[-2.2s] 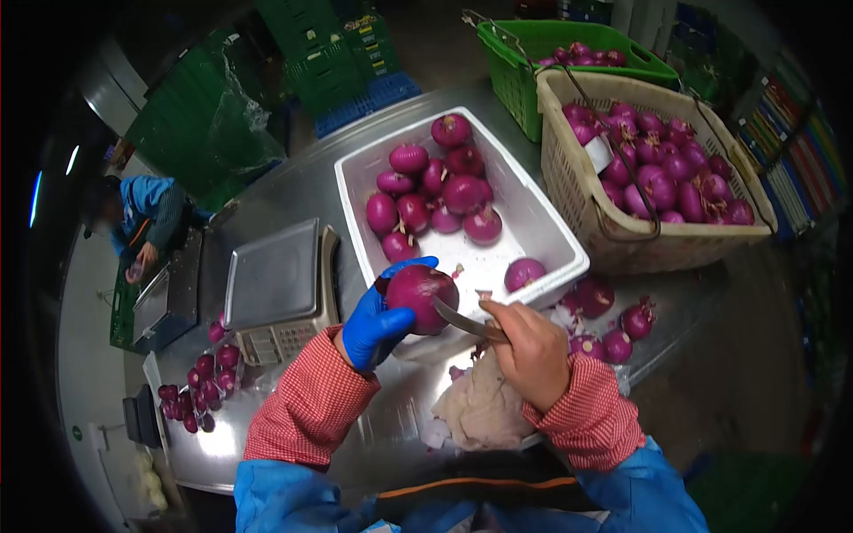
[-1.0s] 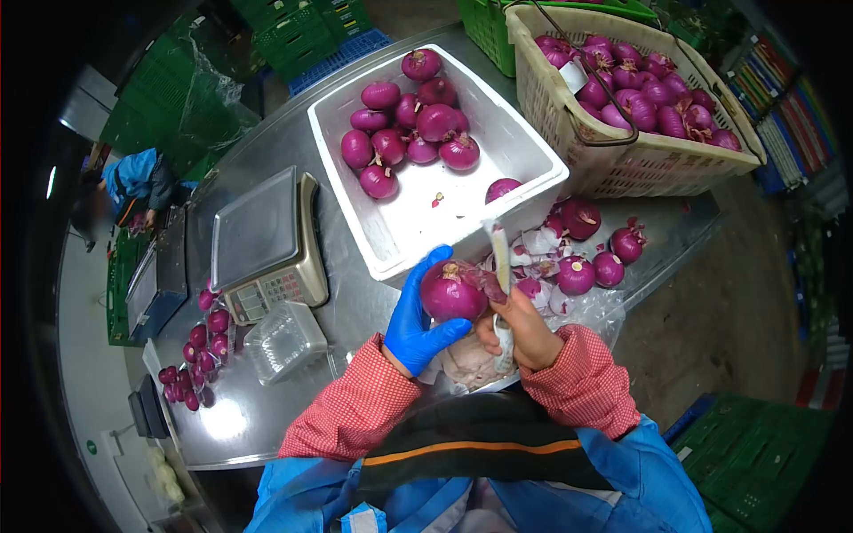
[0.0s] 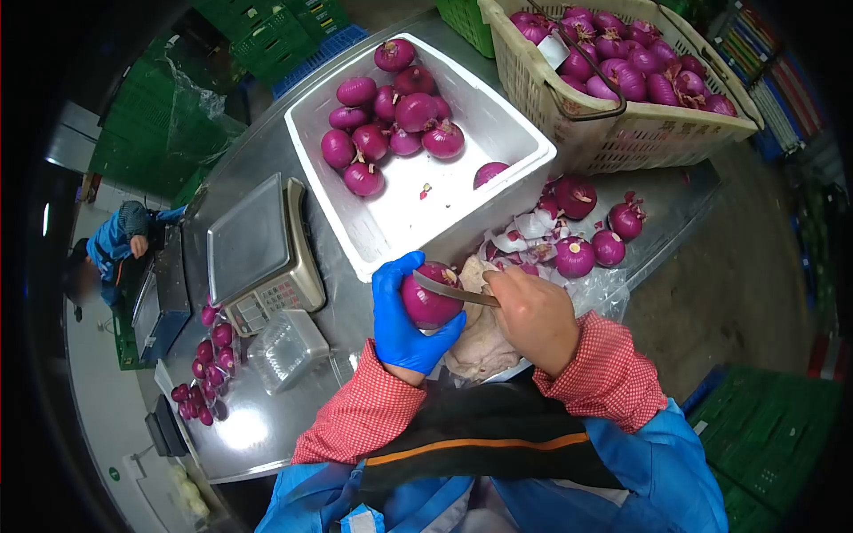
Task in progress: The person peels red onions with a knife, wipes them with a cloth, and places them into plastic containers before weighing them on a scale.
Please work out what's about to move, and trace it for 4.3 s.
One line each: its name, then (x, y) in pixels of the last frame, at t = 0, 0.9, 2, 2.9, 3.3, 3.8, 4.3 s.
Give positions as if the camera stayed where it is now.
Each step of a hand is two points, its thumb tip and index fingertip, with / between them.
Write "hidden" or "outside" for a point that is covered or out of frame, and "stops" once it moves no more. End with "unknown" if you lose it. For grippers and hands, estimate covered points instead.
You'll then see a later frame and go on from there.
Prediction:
red onion: (432, 296) (392, 331) (367, 369) (360, 368) (360, 368) hidden hidden
red onion: (337, 148) (337, 148) (337, 148) (356, 154) (370, 159) (439, 272) (458, 284)
curved knife: (461, 293) hidden (460, 339) (468, 308) (497, 228) (453, 267) (502, 236)
beige cloth: (480, 333) (476, 319) (477, 311) (475, 338) stops
left hand: (458, 313)/(414, 261) (354, 320)/(408, 302) (386, 377)/(358, 348) (345, 161)/(341, 130) (380, 189)/(369, 127) (467, 307)/(422, 224) (479, 322)/(446, 236)
right hand: (501, 298)/(494, 282) (493, 353)/(497, 330) (459, 351)/(466, 334) (486, 307)/(486, 296) (499, 247)/(498, 231) (498, 261)/(490, 246) (497, 278)/(503, 245)

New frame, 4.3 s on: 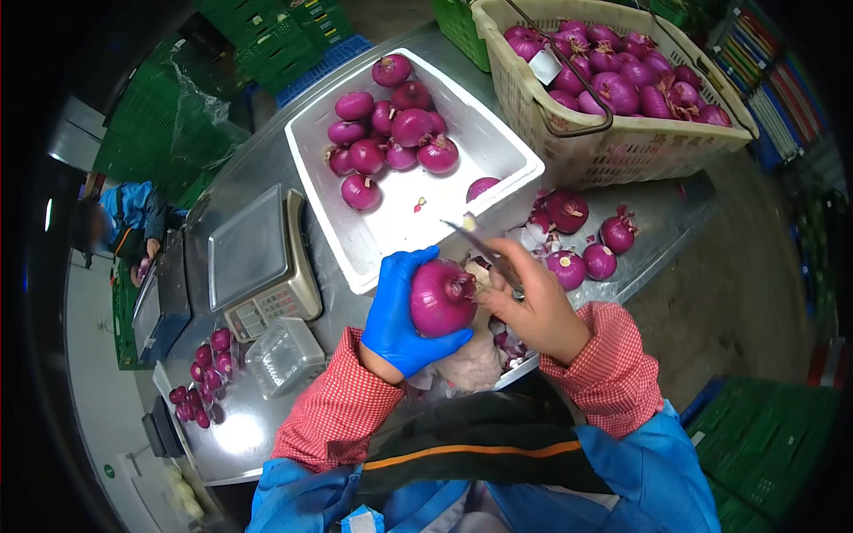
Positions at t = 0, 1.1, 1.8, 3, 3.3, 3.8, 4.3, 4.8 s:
red onion: (443, 297) (441, 295) (443, 306) (449, 304) (455, 304) (459, 308) (452, 305) (459, 314)
curved knife: (485, 252) (482, 266) (489, 294) (496, 309) (498, 333) (504, 322) (505, 310) (505, 320)
left hand: (463, 333)/(431, 251) (445, 320)/(433, 264) (415, 296)/(451, 275) (443, 305)/(444, 278) (453, 304)/(446, 279) (459, 303)/(450, 287) (450, 300)/(446, 284) (472, 321)/(444, 290)
right hand: (478, 291)/(486, 260) (493, 297)/(496, 275) (502, 302)/(501, 261) (506, 325)/(506, 307) (530, 337)/(528, 318) (529, 320)/(527, 297) (510, 334)/(512, 316) (526, 320)/(526, 298)

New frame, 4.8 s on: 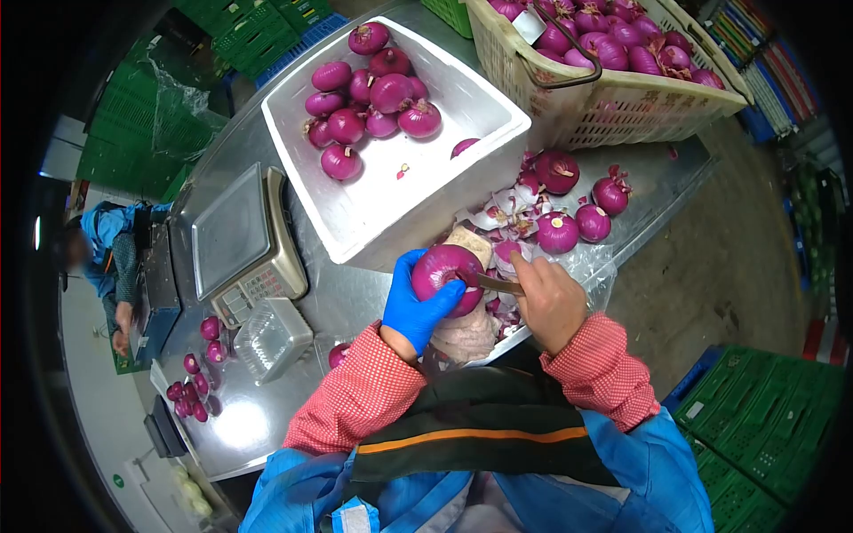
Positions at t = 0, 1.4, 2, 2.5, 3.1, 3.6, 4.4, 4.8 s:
curved knife: (496, 284) (502, 250) (501, 274) (511, 264) (498, 282) (499, 273) (484, 273) (496, 262)
left hand: (460, 286)/(429, 254) (444, 272)/(433, 244) (459, 286)/(426, 242) (463, 292)/(450, 244) (440, 273)/(441, 243) (458, 293)/(453, 262) (452, 277)/(436, 250) (445, 269)/(442, 248)
right hand: (518, 283)/(518, 260) (506, 276)/(503, 269) (516, 280)/(515, 251) (498, 281)/(503, 248) (516, 290)/(516, 255) (523, 274)/(518, 243) (491, 286)/(489, 273) (501, 275)/(499, 266)

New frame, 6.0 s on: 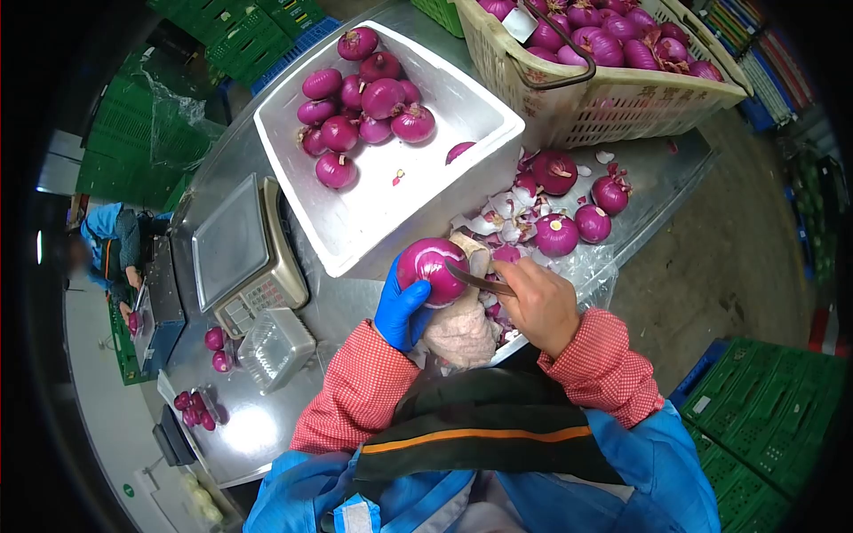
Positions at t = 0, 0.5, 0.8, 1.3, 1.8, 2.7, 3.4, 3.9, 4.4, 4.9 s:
red onion: (433, 272) (443, 283) (437, 273) (448, 287) (452, 288) (443, 280) (438, 270) (443, 277) (454, 280) (442, 279)
curved knife: (484, 284) (513, 244) (481, 284) (516, 246) (498, 273) (486, 282) (483, 283) (499, 273) (511, 247) (485, 294)
left hand: (426, 284)/(428, 247) (443, 301)/(430, 251) (439, 291)/(426, 248) (450, 308)/(434, 257) (444, 295)/(451, 262) (449, 285)/(435, 259) (435, 277)/(429, 248) (449, 291)/(428, 255) (437, 283)/(452, 253) (440, 285)/(435, 248)
right hand: (500, 293)/(502, 270) (506, 273)/(507, 275) (501, 293)/(501, 273) (509, 269)/(506, 268) (491, 276)/(494, 260) (501, 288)/(502, 266) (502, 295)/(504, 264) (497, 282)/(489, 282) (490, 276)/(496, 262) (511, 300)/(506, 269)

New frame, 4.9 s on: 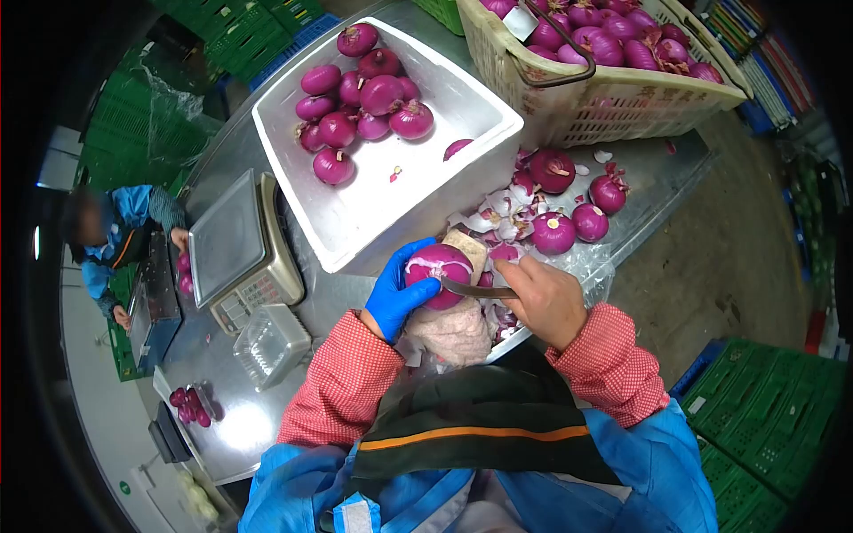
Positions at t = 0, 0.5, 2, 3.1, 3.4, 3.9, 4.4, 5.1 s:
red onion: (439, 276) (441, 280) (455, 303) (444, 289) (454, 292) (459, 301) (456, 291) (451, 296)
curved knife: (481, 292) (487, 280) (456, 302) (489, 287) (490, 254) (505, 245) (452, 300) (441, 306)
left hand: (437, 282)/(431, 245) (451, 289)/(430, 256) (465, 325)/(460, 270) (450, 313)/(438, 260) (455, 314)/(448, 263) (475, 324)/(460, 268) (480, 311)/(454, 250) (472, 311)/(447, 247)
right hand: (507, 298)/(503, 266) (498, 288)/(500, 265) (478, 295)/(476, 272) (500, 292)/(503, 288) (486, 285)/(479, 272) (493, 263)/(498, 264) (476, 297)/(478, 278) (467, 308)/(475, 291)

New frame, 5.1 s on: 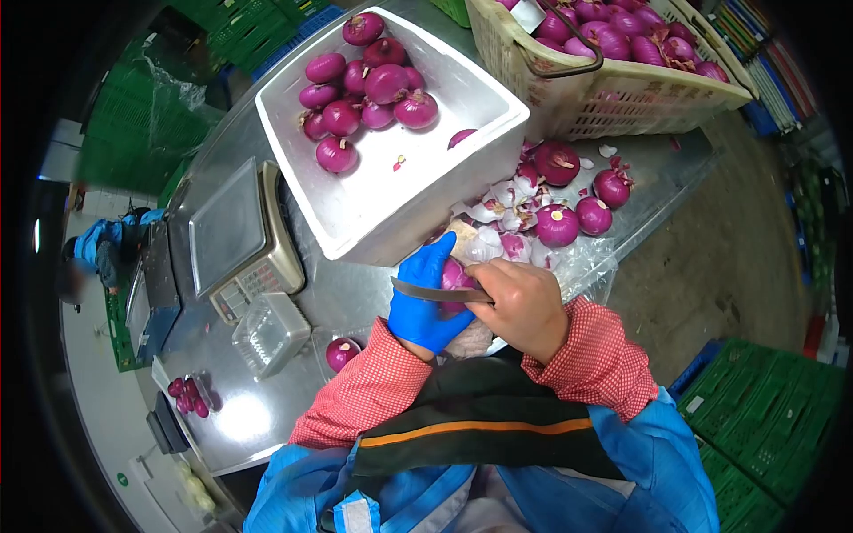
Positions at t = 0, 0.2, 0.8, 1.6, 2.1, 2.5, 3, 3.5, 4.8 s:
red onion: (343, 354) (343, 354) (343, 354) (343, 354) (343, 354) (343, 354) (343, 354) hidden (286, 426)
red onion: (454, 285) (450, 283) (419, 289) (413, 297) (407, 305) (408, 323) (359, 360) (333, 387) (280, 402)
curved knife: (444, 294) (431, 300) (445, 298) (447, 273) (451, 245) (419, 244) (413, 288) (382, 309) (307, 345)
clear plastic container: (343, 352) (343, 352) (343, 352) (343, 352) (343, 352) (343, 352) (343, 352) (310, 389) (269, 406)
left hand: (475, 301)/(451, 235) (469, 304)/(447, 239) (445, 316)/(399, 247) (438, 321)/(393, 254) (429, 337)/(389, 259) (422, 355)/(391, 274) (375, 374)/(346, 331) (341, 408)/(311, 372) (268, 387)/(264, 374)
right hand: (470, 297)/(478, 280) (468, 297)/(478, 290) (473, 298)/(480, 285) (455, 297)/(460, 289) (447, 281)/(449, 262) (417, 306)/(419, 299) (413, 323)/(427, 325) (387, 338)/(398, 340) (315, 362)/(319, 354)

